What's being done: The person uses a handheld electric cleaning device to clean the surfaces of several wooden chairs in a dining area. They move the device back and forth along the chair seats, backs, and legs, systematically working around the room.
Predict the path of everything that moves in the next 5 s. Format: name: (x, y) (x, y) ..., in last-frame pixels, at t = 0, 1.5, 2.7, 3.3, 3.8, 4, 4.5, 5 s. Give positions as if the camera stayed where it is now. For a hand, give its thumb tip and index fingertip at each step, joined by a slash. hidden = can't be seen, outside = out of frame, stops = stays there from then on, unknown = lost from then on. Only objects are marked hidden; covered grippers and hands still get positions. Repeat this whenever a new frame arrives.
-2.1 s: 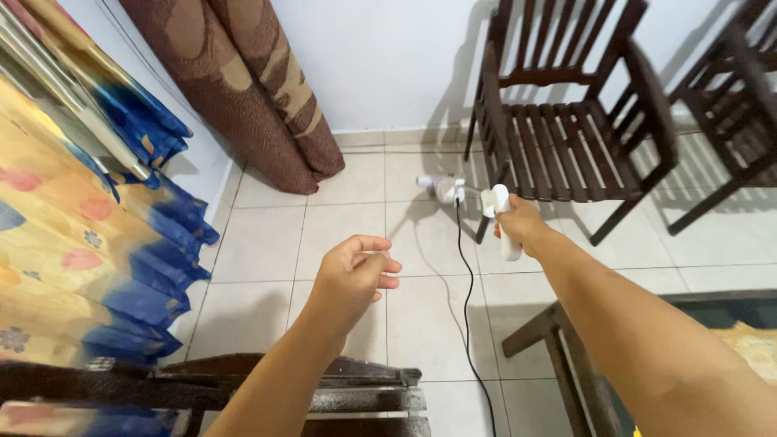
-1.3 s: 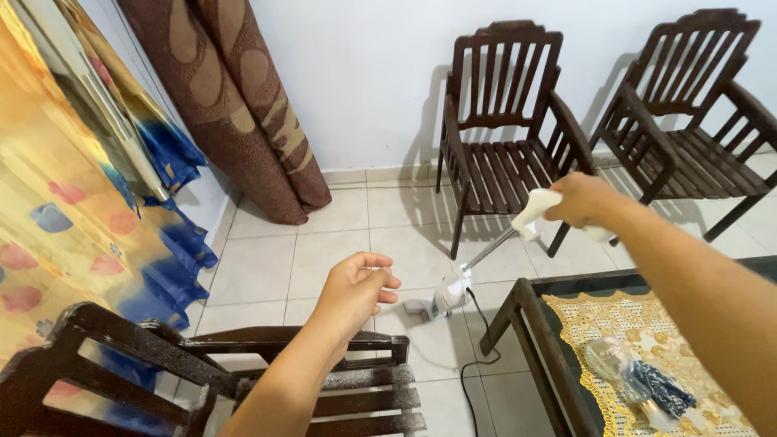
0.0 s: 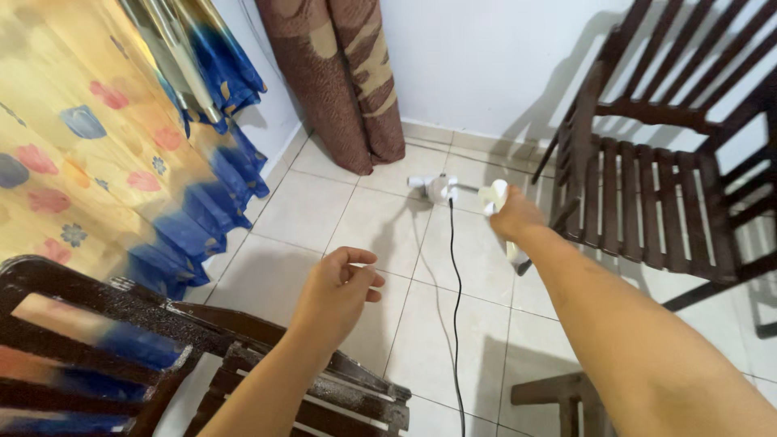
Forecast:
white corded stick vacuum cleaner: (443, 188) (432, 247) (445, 307) (434, 278) (359, 204) (349, 204) (375, 248) (421, 326)
left hand: (369, 273)/(374, 263) (394, 307)/(397, 299) (421, 379)/(425, 361) (383, 359)/(388, 338) (294, 317)/(299, 309) (270, 323)/(276, 318) (323, 323)/(330, 307) (369, 343)/(375, 317)
right hand: (491, 214)/(507, 189) (555, 245)/(543, 212) (576, 315)/(559, 277) (574, 284)/(552, 250) (399, 242)/(402, 223) (371, 217)/(375, 242) (430, 233)/(442, 270) (499, 256)/(506, 261)

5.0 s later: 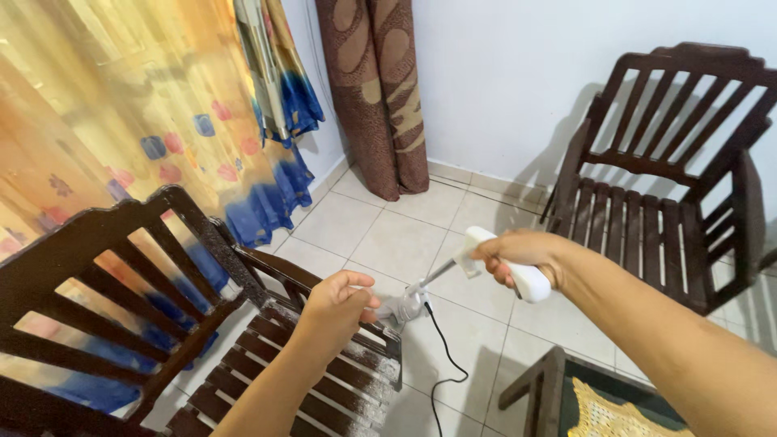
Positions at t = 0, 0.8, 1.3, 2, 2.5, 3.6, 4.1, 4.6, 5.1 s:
white corded stick vacuum cleaner: (409, 303) (330, 233) (328, 225) (396, 295) (396, 290) (327, 248) (392, 304) (402, 310) (321, 268)
left hand: (367, 296)/(374, 283) (287, 299)/(293, 292) (278, 307)/(286, 301) (355, 299)/(360, 287) (350, 279)/(355, 269) (304, 294)/(309, 287) (349, 304)/(356, 290) (354, 299)/(360, 284) (304, 301)/(309, 292)
right hand: (472, 255)/(479, 262) (367, 237)/(367, 238) (381, 243)/(379, 229) (469, 210)/(483, 221) (473, 205)/(488, 207) (411, 248)/(405, 230) (506, 237)/(489, 229) (517, 227)/(501, 218) (409, 264)/(400, 244)

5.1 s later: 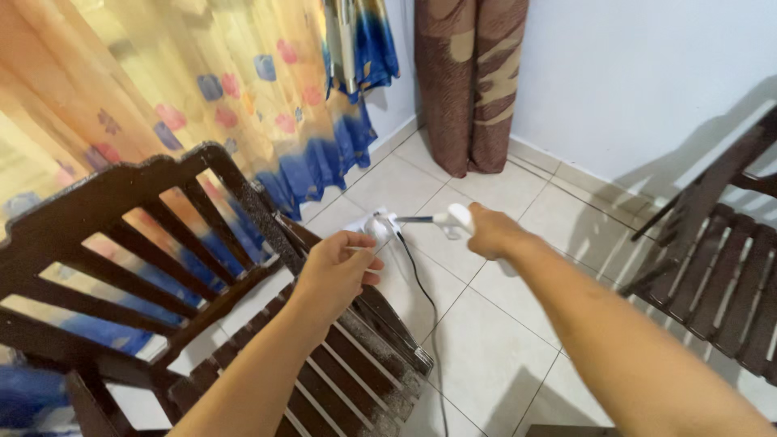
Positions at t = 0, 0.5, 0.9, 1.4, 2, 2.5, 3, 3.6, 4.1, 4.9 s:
white corded stick vacuum cleaner: (384, 225) (361, 212) (408, 244) (479, 311) (387, 234) (353, 214) (434, 243) (614, 331) (640, 320) (678, 227)
left hand: (368, 254)/(373, 247) (313, 280)/(319, 272) (389, 266)/(395, 255) (451, 281)/(454, 269) (359, 251)/(368, 241) (308, 269)/(318, 266) (411, 230)/(423, 223) (571, 280)/(582, 273) (596, 296)/(602, 290) (701, 201)/(689, 201)
right hand: (476, 242)/(471, 219) (443, 235)/(441, 214) (519, 229)/(512, 215) (654, 255)/(633, 237) (464, 236)/(479, 225) (418, 236)/(429, 243) (533, 260)/(545, 264) (728, 343)/(730, 364) (731, 263)/(728, 287) (679, 192)/(681, 197)

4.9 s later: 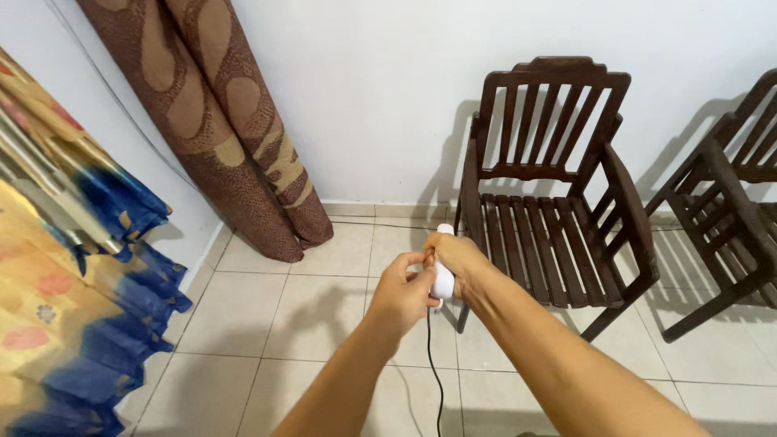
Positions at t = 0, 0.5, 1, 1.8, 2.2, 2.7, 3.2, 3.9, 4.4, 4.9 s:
white corded stick vacuum cleaner: (442, 274) (439, 226) (444, 192) (401, 204) (380, 238) (392, 231) (421, 212) (322, 258) (358, 241) (412, 232)
left hand: (435, 267)/(431, 261) (418, 212)/(420, 206) (434, 161)/(435, 164) (352, 169)/(365, 174) (330, 165)/(345, 172) (335, 187)/(348, 193) (339, 197)/(352, 202) (283, 233)/(299, 238) (280, 231)/(295, 235) (299, 235)/(312, 241)
right hand: (427, 244)/(430, 250) (433, 191)/(434, 194) (440, 151)/(439, 160) (424, 175)/(420, 182) (413, 185)/(412, 192) (431, 227)/(418, 237) (414, 217)/(410, 227) (363, 249)/(350, 260) (370, 246)/(371, 252) (404, 251)/(404, 259)

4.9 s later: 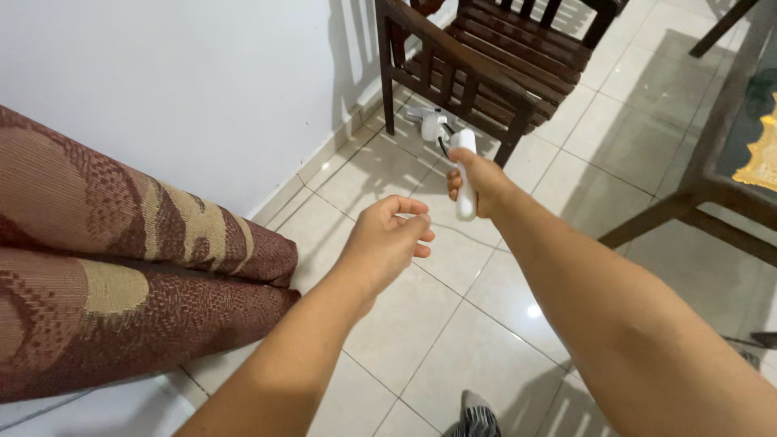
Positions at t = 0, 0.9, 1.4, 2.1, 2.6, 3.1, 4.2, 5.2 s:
white corded stick vacuum cleaner: (437, 129) (438, 194) (444, 141) (443, 198) (431, 212) (456, 184) (554, 292) (623, 268)
left hand: (424, 219)/(428, 215) (415, 225)/(418, 218) (403, 238)/(407, 233) (415, 238)/(418, 226) (386, 251)/(390, 244) (422, 266)/(426, 254) (546, 290)/(548, 275) (632, 237)/(628, 234)
right hand: (451, 151)/(452, 161) (452, 60)/(451, 79) (454, 141)/(453, 153) (449, 139)/(455, 148) (434, 112)/(437, 120) (529, 181)/(533, 211) outside outside

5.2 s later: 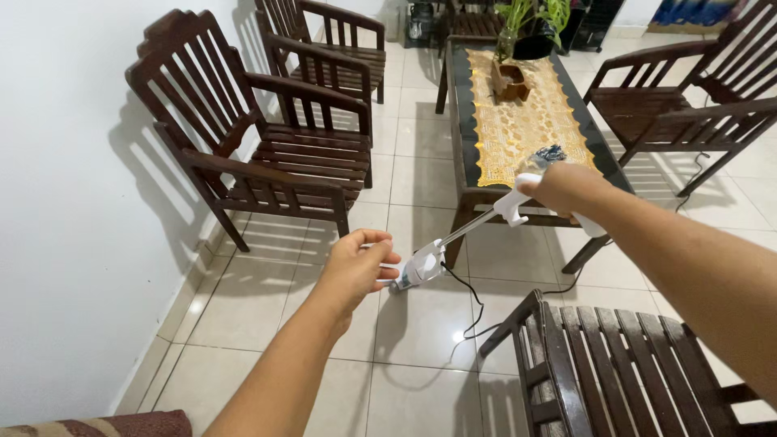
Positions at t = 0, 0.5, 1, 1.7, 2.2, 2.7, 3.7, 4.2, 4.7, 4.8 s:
white corded stick vacuum cleaner: (425, 263) (381, 198) (379, 187) (407, 210) (367, 181) (383, 193) (394, 197) (382, 183) (394, 210) (398, 215)
left hand: (386, 243)/(390, 242) (357, 209)/(359, 208) (367, 202)/(367, 201) (379, 207)/(379, 208) (370, 198)/(370, 200) (389, 191)/(388, 192) (357, 186)/(357, 186) (352, 176)/(353, 177) (354, 179)/(356, 181) (355, 185)/(357, 186)
right hand: (519, 189)/(558, 209) (442, 178)/(460, 197) (431, 180)/(448, 193) (492, 174)/(513, 180) (436, 200)/(446, 197) (460, 179)/(480, 186) (449, 158)/(471, 170) (422, 182)/(428, 189) (446, 173)/(450, 177) (453, 178)/(459, 182)

